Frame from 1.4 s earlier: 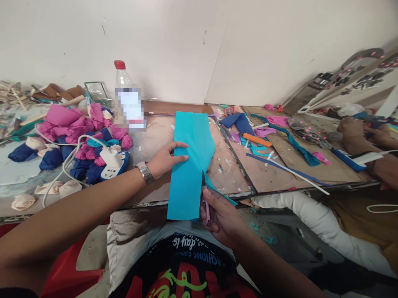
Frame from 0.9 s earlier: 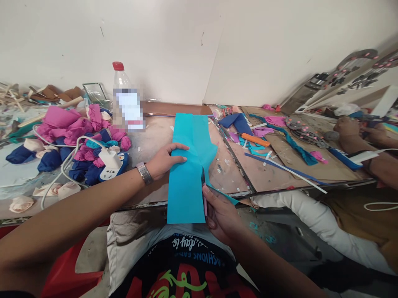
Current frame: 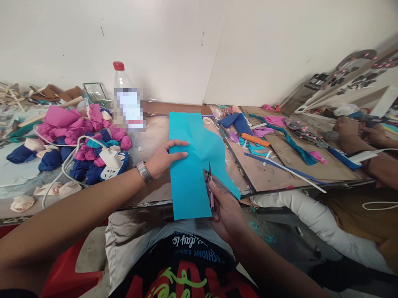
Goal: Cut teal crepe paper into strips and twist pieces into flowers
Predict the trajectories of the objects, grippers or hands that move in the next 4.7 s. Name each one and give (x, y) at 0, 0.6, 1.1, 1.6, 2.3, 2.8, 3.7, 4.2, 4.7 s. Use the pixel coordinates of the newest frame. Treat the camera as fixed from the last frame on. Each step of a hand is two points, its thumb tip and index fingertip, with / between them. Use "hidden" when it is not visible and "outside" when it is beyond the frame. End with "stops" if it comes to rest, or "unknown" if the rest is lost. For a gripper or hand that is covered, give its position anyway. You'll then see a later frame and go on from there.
pink-handled thread snips: (211, 190) (208, 185) (208, 183) (207, 184) (209, 183) (209, 178) stops
right hand: (209, 179)/(202, 177) (207, 179)/(205, 191) (207, 177)/(204, 187) (206, 177)/(203, 187) (208, 178)/(207, 191) (208, 172)/(206, 185) (209, 171)/(210, 194) (207, 173)/(207, 190) (208, 171)/(205, 187)

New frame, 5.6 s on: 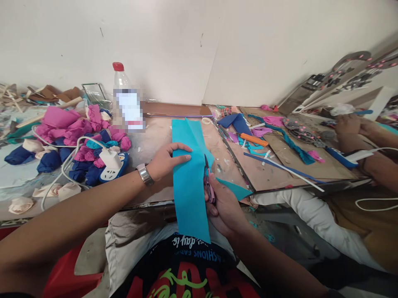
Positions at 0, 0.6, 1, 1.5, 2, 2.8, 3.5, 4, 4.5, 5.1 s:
left hand: (192, 156)/(190, 152) (191, 154)/(190, 153) (191, 154)/(190, 153) (190, 151)/(190, 147) (194, 159)/(193, 149) (194, 159)/(194, 150) (195, 160)/(195, 150) (196, 164)/(196, 152) (192, 155)/(190, 146) (194, 157)/(192, 150)
right hand: (210, 172)/(203, 186) (210, 173)/(205, 189) (208, 174)/(206, 194) (208, 175)/(208, 197) (211, 174)/(201, 183) (209, 173)/(208, 191) (210, 172)/(203, 184) (211, 169)/(203, 180) (209, 172)/(201, 182) (212, 168)/(202, 177)

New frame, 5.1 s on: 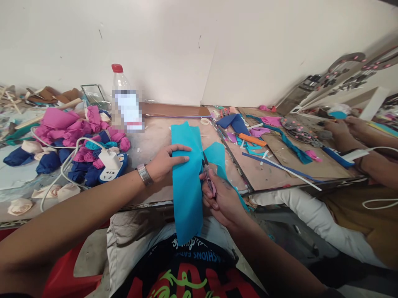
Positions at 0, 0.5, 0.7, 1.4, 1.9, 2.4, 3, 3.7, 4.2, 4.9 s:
pink-handled thread snips: (208, 174) (204, 185) (203, 190) (204, 180) (205, 175) (204, 175) (204, 172) stops
left hand: (193, 157)/(191, 150) (186, 154)/(183, 140) (184, 152)/(178, 136) (188, 156)/(182, 133) (189, 158)/(185, 134) (189, 158)/(185, 134) (191, 156)/(188, 140) (190, 156)/(187, 143) (191, 156)/(186, 143) (189, 152)/(188, 141)
right hand: (211, 167)/(200, 177) (203, 179)/(197, 190) (201, 187)/(196, 198) (206, 173)/(195, 182) (208, 168)/(199, 177) (205, 166)/(199, 178) (207, 163)/(198, 174) stops

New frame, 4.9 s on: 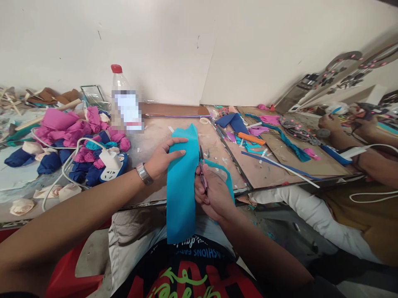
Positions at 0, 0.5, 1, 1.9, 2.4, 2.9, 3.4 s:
teal crepe paper strip: (182, 181) (184, 182) (183, 181) (177, 175) (178, 171) (177, 178) (182, 173)
pink-handled thread snips: (203, 170) (205, 168) (203, 169) (200, 173) (199, 171) (214, 211) (216, 142)
left hand: (188, 151)/(187, 141) (188, 153)/(188, 143) (187, 148)/(186, 139) (188, 151)/(181, 129) (188, 151)/(179, 127) (179, 146)/(159, 123) (184, 145)/(182, 141)
right hand: (205, 162)/(196, 172) (209, 158)/(198, 171) (204, 161)/(198, 173) (205, 165)/(192, 177) (204, 163)/(188, 173) (222, 210)/(211, 226) (209, 139)/(209, 154)

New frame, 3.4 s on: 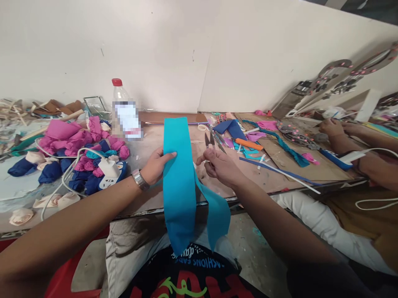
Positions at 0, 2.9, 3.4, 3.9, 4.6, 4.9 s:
teal crepe paper strip: (179, 180) (182, 167) (180, 113) (151, 154) (179, 173) (175, 171)
pink-handled thread snips: (211, 150) (191, 122) (216, 74) (199, 133) (197, 125) (186, 131)
right hand: (204, 147)/(205, 161) (180, 130)/(192, 136) (185, 95)/(204, 97) (195, 142)/(201, 142) (183, 137)/(194, 137) (185, 137)/(186, 142)

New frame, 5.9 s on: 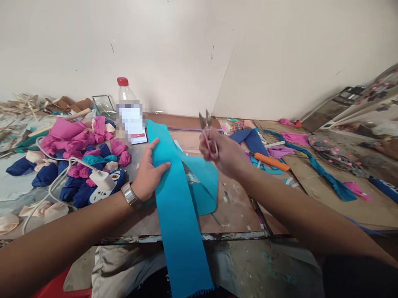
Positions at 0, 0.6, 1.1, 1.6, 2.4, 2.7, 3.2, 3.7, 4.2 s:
teal crepe paper strip: (176, 195) (173, 186) (172, 180) (173, 193) (174, 187) (176, 191) (178, 188) stops
pink-handled thread snips: (208, 134) (199, 177) (195, 178) (192, 181) (191, 175) (192, 178) (193, 173) stops
left hand: (173, 162)/(158, 138) (167, 159)/(165, 151) (167, 155)/(172, 149) (170, 157)/(172, 154) (165, 155)/(176, 151) (168, 157)/(173, 151) (173, 159)/(180, 156) (172, 166)/(177, 160) (174, 164)/(182, 161)
right hand: (208, 121)/(203, 141) (203, 167)/(189, 183) (198, 170)/(187, 182) (192, 173)/(185, 185) (190, 172)/(179, 168) (189, 175)/(183, 175) (190, 171)/(185, 171) (188, 169)/(186, 172) (188, 166)/(187, 172)

